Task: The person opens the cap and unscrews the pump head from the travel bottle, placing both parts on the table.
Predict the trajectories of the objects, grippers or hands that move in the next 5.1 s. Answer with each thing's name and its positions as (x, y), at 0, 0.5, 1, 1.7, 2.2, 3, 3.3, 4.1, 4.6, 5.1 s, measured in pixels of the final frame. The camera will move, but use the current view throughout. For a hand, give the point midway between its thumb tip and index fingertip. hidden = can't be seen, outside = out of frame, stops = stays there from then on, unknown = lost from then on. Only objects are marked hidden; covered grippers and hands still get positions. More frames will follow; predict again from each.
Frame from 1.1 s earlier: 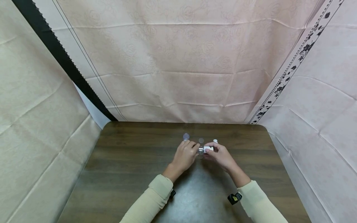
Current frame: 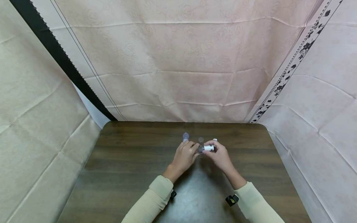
white pump head: (209, 148) (208, 145) (210, 143) (215, 142) (215, 144) (217, 151) (217, 153) (218, 155) stops
clear plastic travel bottle: hidden (198, 147) (197, 147) (194, 145) (193, 145) (193, 145) (192, 145) (192, 145) (191, 145) (189, 143)
left hand: (199, 149) (198, 148) (197, 147) (193, 146) (192, 145) (191, 146) (190, 146) (190, 146) (189, 146) (187, 143)
right hand: (202, 148) (205, 144) (208, 142) (214, 141) (214, 144) (216, 150) stops

